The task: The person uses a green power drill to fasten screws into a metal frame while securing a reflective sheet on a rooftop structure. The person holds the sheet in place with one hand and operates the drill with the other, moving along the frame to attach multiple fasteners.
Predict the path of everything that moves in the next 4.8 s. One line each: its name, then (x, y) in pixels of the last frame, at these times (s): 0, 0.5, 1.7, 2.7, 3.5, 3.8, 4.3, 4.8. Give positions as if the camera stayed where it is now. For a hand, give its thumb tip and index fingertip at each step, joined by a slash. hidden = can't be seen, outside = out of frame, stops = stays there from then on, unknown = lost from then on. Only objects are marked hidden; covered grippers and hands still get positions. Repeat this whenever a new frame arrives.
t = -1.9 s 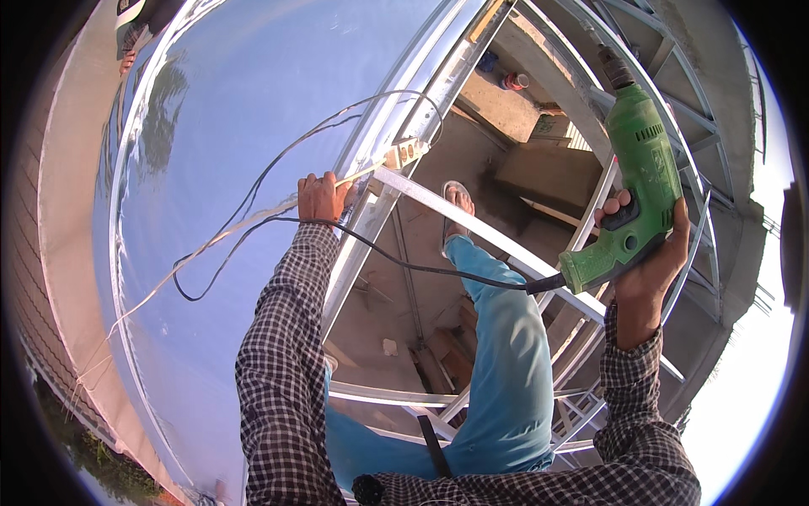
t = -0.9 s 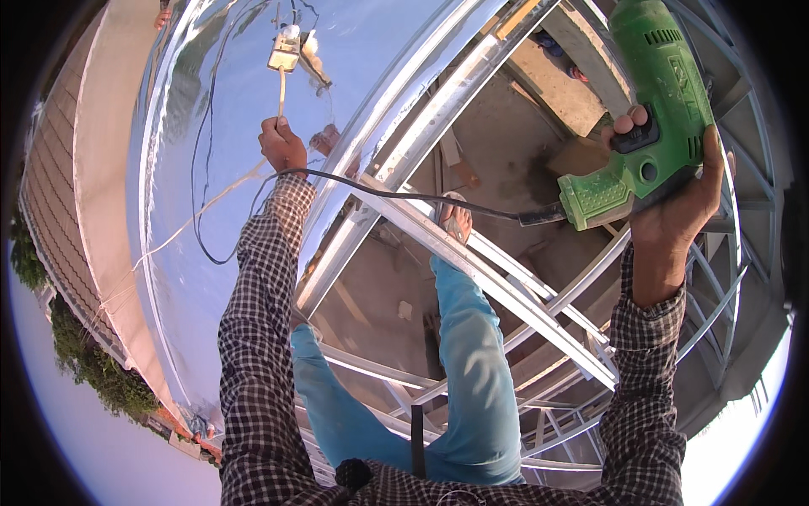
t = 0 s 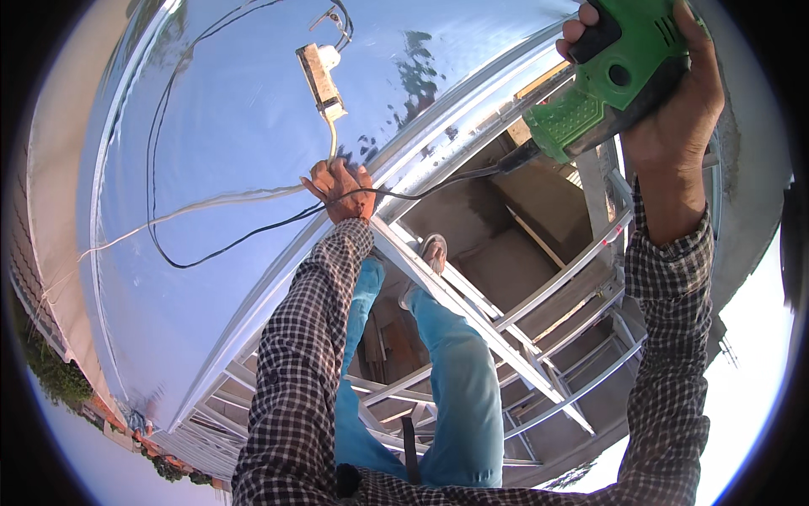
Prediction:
green power drill: (636, 38) hidden outside (383, 38) (352, 187) (356, 197) (363, 194) (391, 152)
white power strip with cord: (320, 81) (295, 67) (297, 92) (297, 92) hidden hidden hidden hidden
small metal screw: hidden hidden hidden hidden (282, 223) (283, 211) (291, 213) (297, 178)
left hand: (361, 171)/(340, 160) (359, 168)/(336, 153) (341, 392)/(331, 389) (256, 280)/(258, 298) (268, 223)/(268, 216) (268, 218)/(267, 199) (272, 208)/(276, 190) (289, 186)/(291, 166)

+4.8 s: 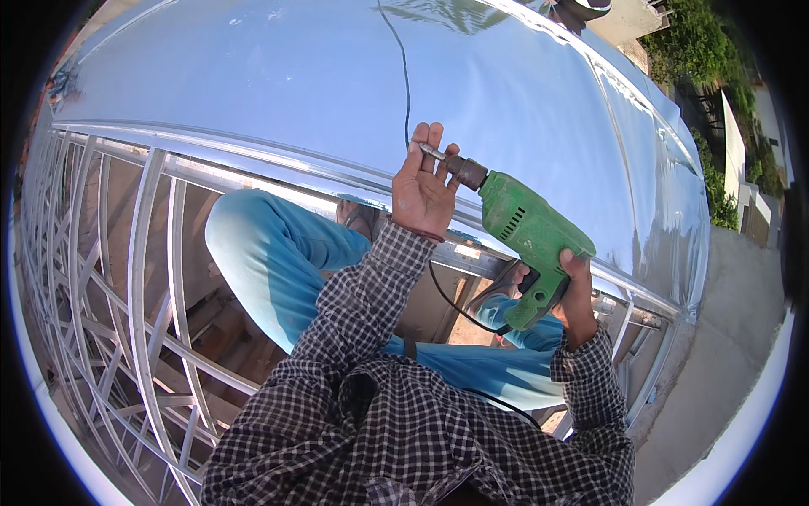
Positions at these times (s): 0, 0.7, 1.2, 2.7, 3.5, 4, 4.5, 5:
green power drill: (531, 231) (534, 227) (526, 235) (469, 219) (456, 213) (460, 215) (457, 212) (450, 215)
small metal screw: (418, 144) (442, 183) (440, 192) (405, 209) (399, 212) stops
left hand: (409, 145)/(421, 127) (401, 205)/(396, 216) (406, 206)/(399, 218) (445, 217)/(444, 232) stops
right hand: (564, 249)/(538, 232) (551, 257)/(559, 214) (544, 266)/(552, 221) (482, 241)/(485, 203) (470, 232)/(474, 196) (472, 242)/(479, 201) (474, 236)/(476, 199) (468, 241)/(463, 199)

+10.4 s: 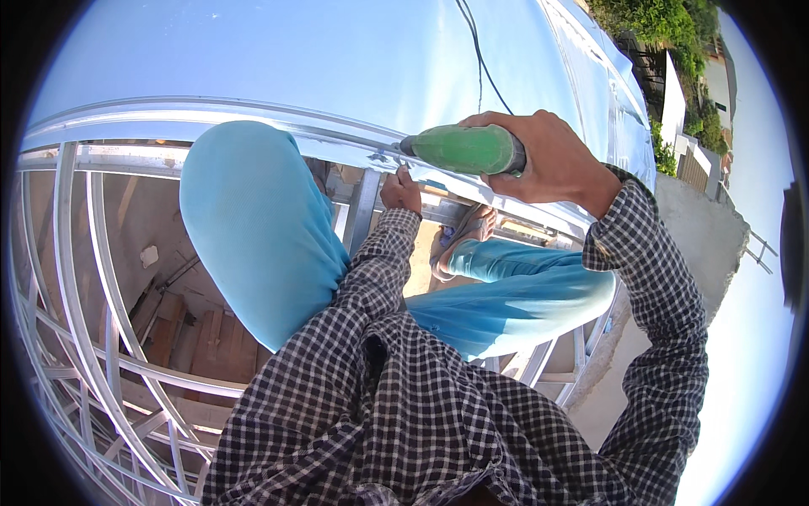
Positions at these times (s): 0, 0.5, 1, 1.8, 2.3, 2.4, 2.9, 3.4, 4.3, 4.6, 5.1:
green power drill: (463, 149) (657, 177) (693, 312) (611, 260) (580, 269) (578, 268) (575, 262) (576, 262) (583, 255) (594, 258) (646, 243)
left hand: (405, 165)/(404, 178) (414, 170)/(410, 185) (433, 170)/(442, 146) (428, 203)/(431, 179) (461, 222)/(464, 199) (476, 230)/(479, 208) (456, 231)/(464, 207) (449, 230)/(464, 208) (430, 213)/(455, 189) (406, 225)/(424, 199) (418, 227)/(440, 201)
right hand: (493, 180)/(477, 132) (675, 209)/(651, 182) (689, 335)/(690, 301) (621, 273)/(612, 257) (587, 282)/(579, 264) (583, 281)/(577, 263) (579, 274)/(574, 257) (579, 273)/(575, 256) (587, 269)/(578, 251) (597, 272)/(589, 255) (666, 246)/(649, 226)

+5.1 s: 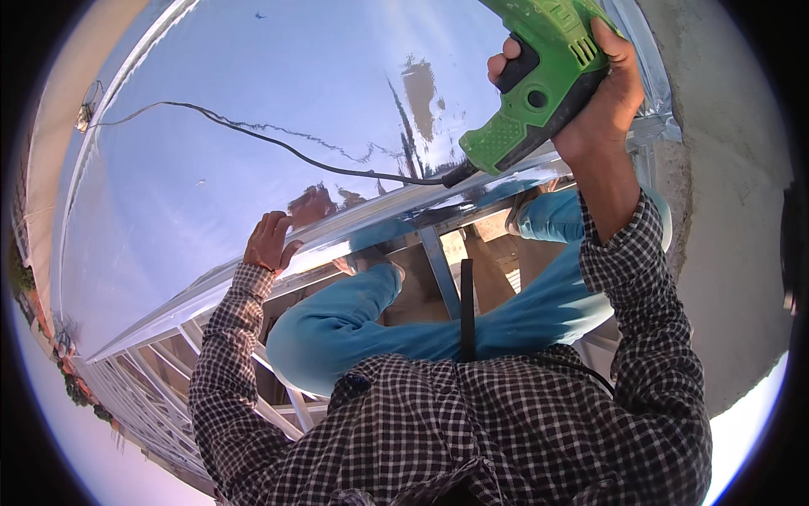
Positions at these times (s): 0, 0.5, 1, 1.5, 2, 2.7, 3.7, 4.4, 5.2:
green power drill: (554, 44) (632, 42) (652, 35) (668, 53) (497, 271) (504, 317) (620, 221) (754, 125) (735, 76)
small metal screw: hidden hidden hidden hidden (143, 306) (136, 322) hidden hidden hidden
left hand: (299, 251)/(296, 220) (400, 218)/(409, 207) (401, 185)/(400, 176) (317, 207)/(326, 202) (123, 329)/(115, 279) (125, 345)/(105, 299) outside/(295, 426) (466, 482)/(439, 467) (407, 163)/(426, 172)
right hand: (607, 8)/(529, 5) (695, 90)/(615, 47) (714, 103)/(637, 43) (722, 135)/(637, 59) (581, 339)/(512, 186) (583, 375)/(551, 211) (719, 267)/(573, 209) (784, 212)/(736, 116) (765, 163)/(717, 75)

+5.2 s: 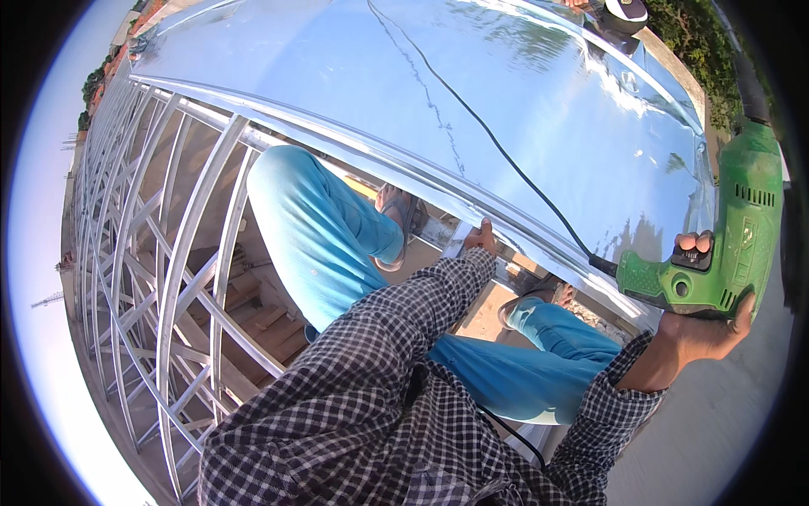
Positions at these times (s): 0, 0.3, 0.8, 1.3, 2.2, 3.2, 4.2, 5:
green power drill: (743, 228) (736, 236) (740, 248) (728, 248) (724, 242) (721, 235) (719, 239) (716, 251)
small metal screw: hidden hidden hidden (693, 25) (687, 36) hidden hidden (664, 37)
left hand: (487, 217)/(488, 239) (493, 222)/(488, 243) (496, 232)/(490, 252) (490, 234)/(483, 253) (491, 230)/(485, 252) (493, 231)/(488, 254) (497, 232)/(494, 252) (502, 239)/(491, 264)
right hand: (749, 301)/(731, 229) (742, 308)/(724, 245) (746, 323)/(729, 254) (740, 316)/(723, 249) (739, 303)/(716, 246) (735, 295)/(717, 245) (735, 302)/(714, 246) (735, 309)/(717, 252)

